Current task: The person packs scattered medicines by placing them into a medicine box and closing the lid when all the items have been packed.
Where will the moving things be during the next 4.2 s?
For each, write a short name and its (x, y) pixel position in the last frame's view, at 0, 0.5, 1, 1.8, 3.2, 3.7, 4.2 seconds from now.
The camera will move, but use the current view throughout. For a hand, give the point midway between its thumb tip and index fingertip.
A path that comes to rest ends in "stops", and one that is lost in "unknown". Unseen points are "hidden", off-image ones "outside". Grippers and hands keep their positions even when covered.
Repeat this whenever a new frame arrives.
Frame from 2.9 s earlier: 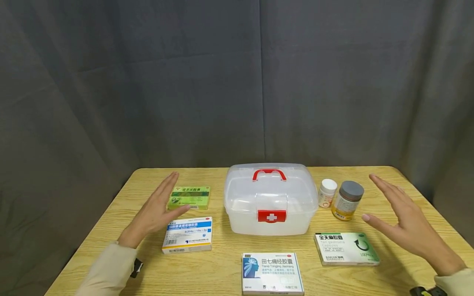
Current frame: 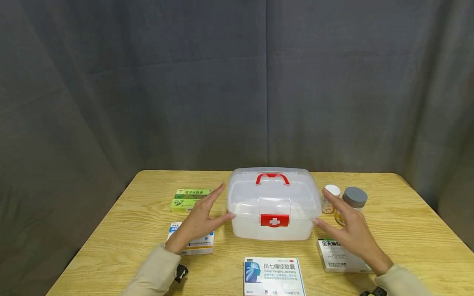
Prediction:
left hand: (232, 196) (234, 196) (234, 197) (235, 196) (234, 189) (233, 186) (234, 181)
right hand: (315, 201) (312, 201) (312, 201) (311, 201) (313, 195) (313, 192) (314, 187)

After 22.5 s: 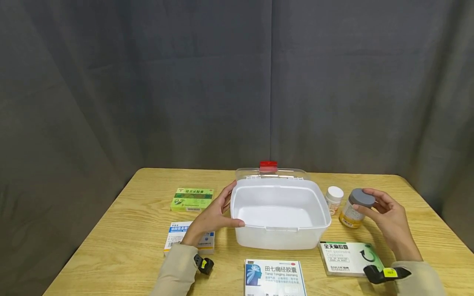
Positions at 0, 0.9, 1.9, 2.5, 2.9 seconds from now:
pill bottle with gray cap and yellow label: (357, 208) (360, 199) (350, 181) (306, 179) (283, 182)
right hand: (352, 194) (355, 184) (346, 167) (305, 166) (281, 170)

